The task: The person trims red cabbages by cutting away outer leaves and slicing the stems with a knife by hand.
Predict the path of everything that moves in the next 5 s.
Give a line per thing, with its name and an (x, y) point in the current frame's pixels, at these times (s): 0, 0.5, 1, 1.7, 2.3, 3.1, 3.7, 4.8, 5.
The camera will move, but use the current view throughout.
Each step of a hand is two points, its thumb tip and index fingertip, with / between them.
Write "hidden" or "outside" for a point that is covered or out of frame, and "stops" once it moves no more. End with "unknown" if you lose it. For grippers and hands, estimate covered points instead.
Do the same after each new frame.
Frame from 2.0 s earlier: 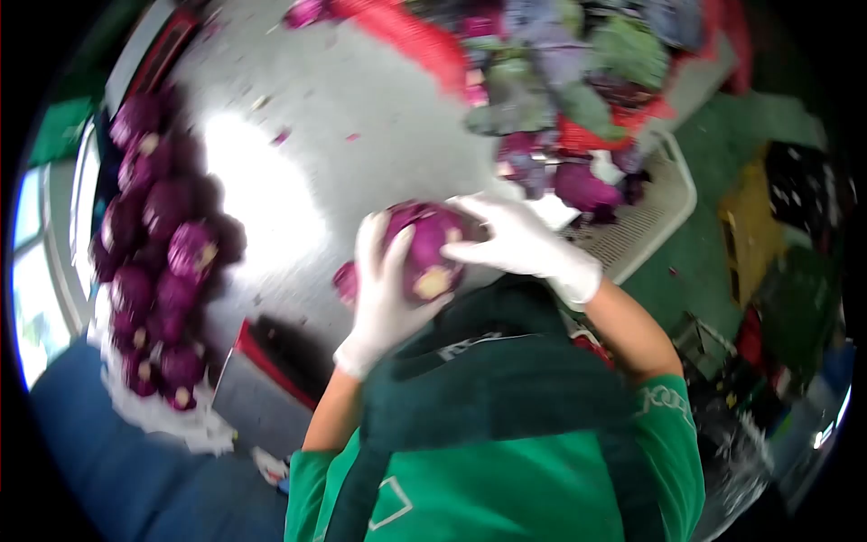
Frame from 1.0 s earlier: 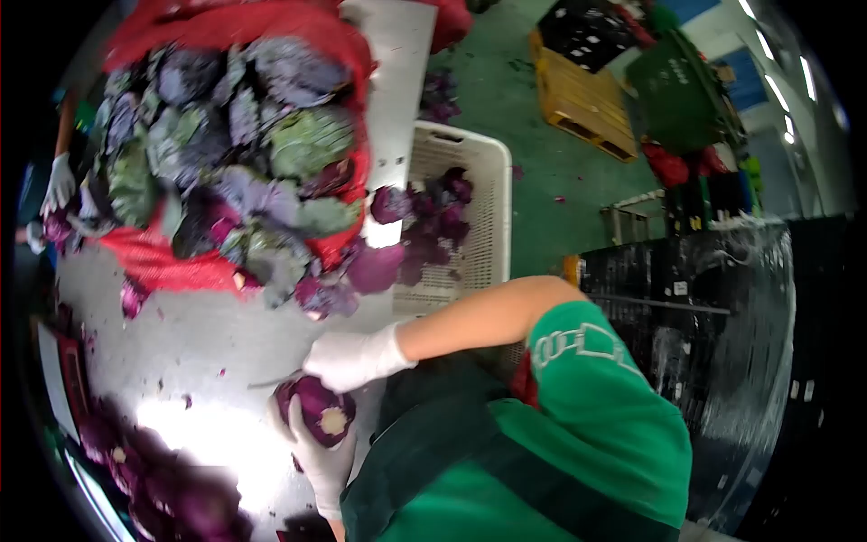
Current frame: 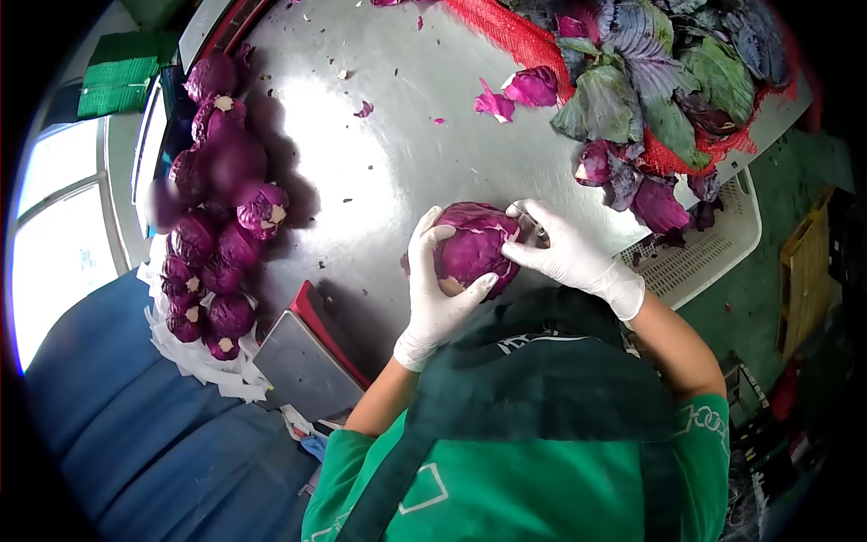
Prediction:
purple cabbage with pale stem: (473, 249) (474, 249) (486, 254) (473, 272) (478, 273) stops
knife with wooden handle: (543, 149) (527, 189) (514, 153) (500, 249) (498, 247) (497, 244) (506, 230) (515, 238) (517, 240)
curled purple cabbage leaf: hidden hidden (506, 187) (520, 211) stops
left hand: (490, 277)/(450, 228) (489, 281)/(450, 230) (504, 292)/(451, 211) (492, 294)/(451, 236) (492, 297)/(447, 234) (496, 293)/(451, 236) (494, 293)/(445, 240) (500, 308)/(461, 250) (494, 305)/(445, 250)
right hand: (504, 248)/(509, 217) (523, 221)/(525, 191) (525, 180)/(529, 170) (508, 273)/(508, 231) (519, 256)/(527, 223) (516, 266)/(517, 234) (505, 274)/(507, 225) (556, 204)/(562, 198) (514, 255)/(516, 225)

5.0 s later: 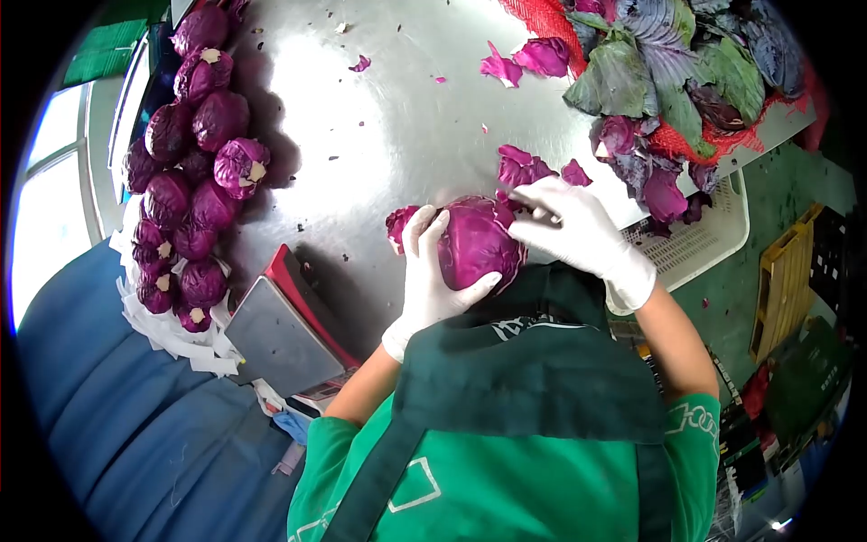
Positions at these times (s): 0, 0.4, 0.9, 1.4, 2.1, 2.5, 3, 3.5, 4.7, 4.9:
purple cabbage with pale stem: (480, 244) (478, 246) (478, 245) (451, 234) (446, 230) (440, 226) (446, 226) (446, 228) (437, 224) (438, 224)
knife with wooden handle: (522, 206) (502, 223) (536, 181) (549, 108) (499, 173) (469, 214) (462, 251) (480, 169) (467, 206) (461, 223)
curled purple cabbage leaf: (524, 171) (524, 171) (524, 171) (538, 125) (564, 124) stops
left hand: (491, 275)/(442, 212) (493, 272)/(444, 209) (490, 273)/(437, 215) (450, 244)/(403, 213) (430, 229)/(400, 211) (425, 222)/(404, 214) (447, 229)/(404, 213) (431, 227)/(401, 214) (409, 221)/(402, 219) (408, 222)/(403, 220)
right hand: (519, 221)/(520, 192) (517, 239)/(511, 199) (520, 206)/(523, 183) (541, 145)/(561, 110) (559, 183)/(562, 183) (455, 246)/(478, 186) (484, 258)/(479, 205) (471, 203)/(485, 169) (457, 233)/(472, 187) (469, 238)/(469, 194)

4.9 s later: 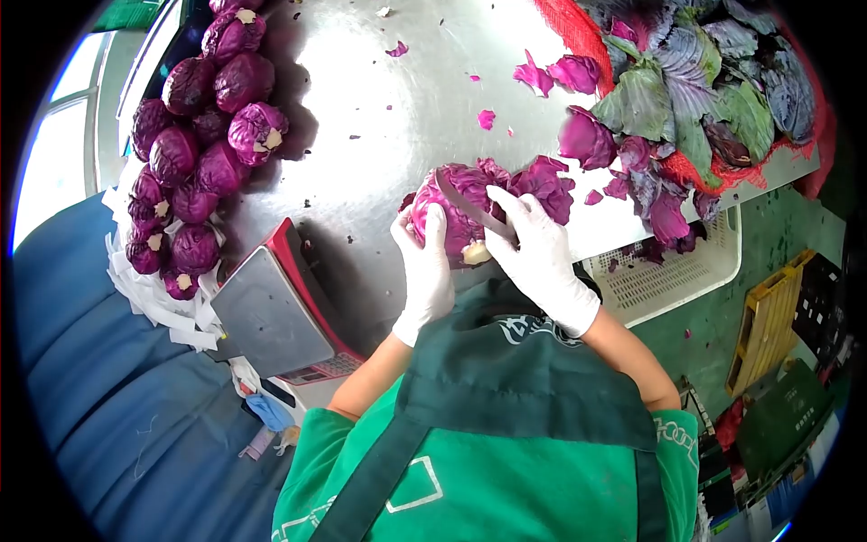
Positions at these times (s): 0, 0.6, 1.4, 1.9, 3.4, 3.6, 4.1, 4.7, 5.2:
purple cabbage with pale stem: (455, 215) (451, 213) (461, 206) (482, 203) (468, 204) (458, 204) (460, 201) (477, 197) (483, 196)
knife with wooden handle: (482, 215) (488, 178) (494, 196) (498, 208) (494, 176) (495, 174) (497, 169) (502, 193) (506, 193)
left hand: (428, 208)/(419, 208) (412, 206)/(417, 207) (484, 231)/(436, 174) (504, 245)/(465, 158) (497, 240)/(432, 171) (485, 238)/(418, 176) (458, 237)/(398, 183) (499, 236)/(448, 155) (498, 238)/(448, 157)
right hand: (488, 231)/(494, 189) (462, 225)/(499, 164) (558, 154)/(571, 123) (516, 229)/(522, 175) (484, 205)/(503, 156) (540, 183)/(546, 169) (502, 184)/(492, 152) (515, 217)/(526, 163) (527, 180)/(515, 150)

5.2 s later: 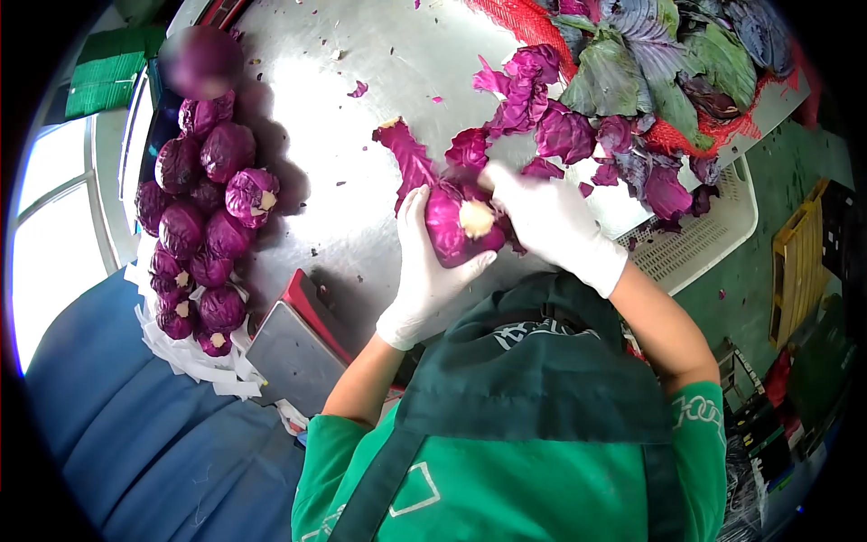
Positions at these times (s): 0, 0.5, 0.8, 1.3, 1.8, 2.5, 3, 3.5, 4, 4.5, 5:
purple cabbage with pale stem: (465, 220) (454, 233) (451, 232) (453, 228) (460, 201) (445, 235) (451, 256) (445, 252) (426, 242) (394, 255) (213, 322)
knife with wooden handle: (482, 214) (486, 215) (475, 227) (501, 202) (525, 179) (499, 98) (453, 213) (495, 194) (480, 204) (448, 130) (443, 202)
broad purple cabbage leaf: hidden (478, 154) (478, 154) (478, 154) (478, 154) (469, 130) (444, 110) (444, 110) (444, 110) hidden hidden
left hand: (489, 257)/(423, 189) (486, 262)/(406, 215) (484, 260)/(406, 214) (483, 253)/(406, 213) (484, 242)/(424, 170) (468, 277)/(406, 206) (469, 301)/(428, 221) (465, 298)/(410, 224) (457, 282)/(387, 212) (335, 262)/(403, 224) (215, 322)/(207, 305)
right hand: (503, 194)/(485, 166) (507, 238)/(505, 189) (496, 247)/(494, 196) (525, 181)/(523, 164) (497, 177)/(501, 158) (498, 118)/(508, 125) (458, 233)/(464, 211) (492, 225)/(481, 187) (483, 223)/(486, 207) (451, 157)/(456, 129) (458, 227)/(434, 178)

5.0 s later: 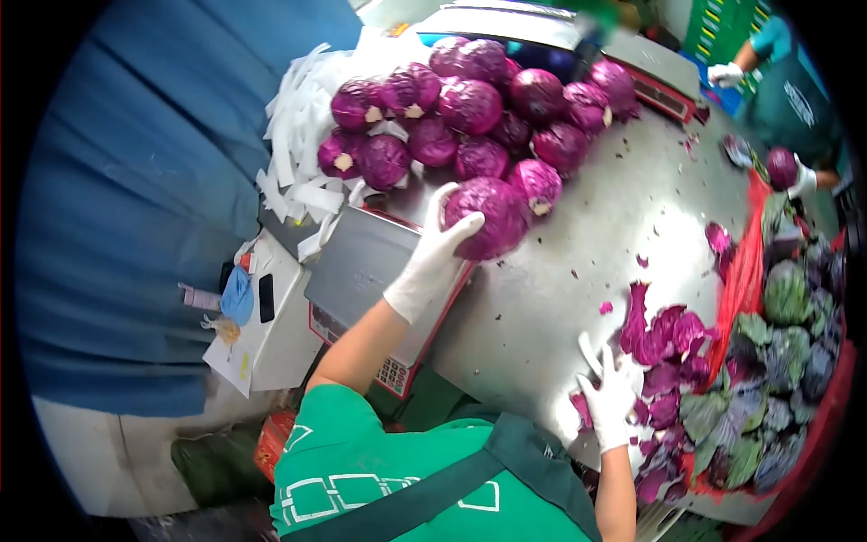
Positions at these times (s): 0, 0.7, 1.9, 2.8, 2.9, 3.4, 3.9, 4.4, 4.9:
purple cabbage with pale stem: (485, 217) (430, 182) (406, 182) stops
knife with wooden handle: (593, 363) (649, 357) outside (738, 498) (741, 502) (732, 503) outside outside hidden
dark cabbage with rotten patch: (774, 465) (774, 465) (774, 465) (772, 467) (773, 472) (754, 454) (704, 510) outside hidden
long purple cabbage leaf: (634, 317) (661, 312) hidden hidden hidden hidden hidden hidden hidden
gray-green cabbage leaf: (702, 413) (702, 413) (644, 535) hidden hidden hidden hidden hidden (611, 446)
left hand: (478, 215)/(461, 184) (444, 185)/(416, 153) outside/(642, 539) (795, 467)/(798, 455) (793, 471)/(797, 454) (784, 415)/(771, 421) (727, 474)/(716, 488) outside unknown
right hand: (580, 382)/(608, 350) (628, 365)/(663, 332) outside (759, 494)/(757, 483) (761, 497)/(760, 484) (766, 487)/(759, 471) (722, 535)/(697, 535) outside unknown

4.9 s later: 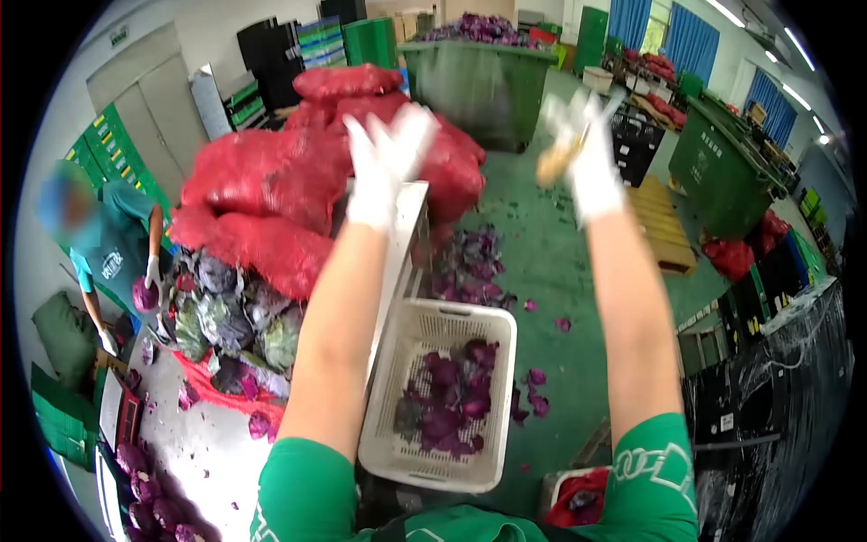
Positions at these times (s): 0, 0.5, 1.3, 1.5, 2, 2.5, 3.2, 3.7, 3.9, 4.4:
knife with wooden handle: (572, 144) (520, 226) (500, 353) (484, 378) (451, 403) (372, 390) (372, 359) (372, 341) hidden hidden
dark cabbage with rotten patch: (446, 200) outside hidden hidden hidden hidden hidden hidden hidden hidden
cabbage with green outer leaves: (282, 336) (282, 336) (282, 336) (282, 336) (282, 336) (282, 336) (284, 342) (297, 331) (303, 329) (299, 341)
large green outer leaf: hidden hidden hidden hidden hidden (274, 345) (290, 314) (344, 292) (332, 291) (322, 296)
left hand: (373, 123)/(397, 120) (458, 284)/(446, 263) (397, 396)/(393, 366) (368, 441)/(369, 417) (275, 404)/(280, 395) (273, 395)/(280, 389) (296, 386)/(287, 367) (317, 336)/(275, 327) (321, 327)/(272, 322) (305, 337)/(268, 331)
right hand: (584, 111)/(557, 112) (506, 197)/(499, 202) (479, 335)/(473, 338) (462, 360)/(455, 366) (428, 389)/(424, 395) (349, 385)/(350, 379) (305, 322)/(310, 311) (351, 296)/(353, 296) (331, 314)/(341, 313) (330, 322)/(341, 327)

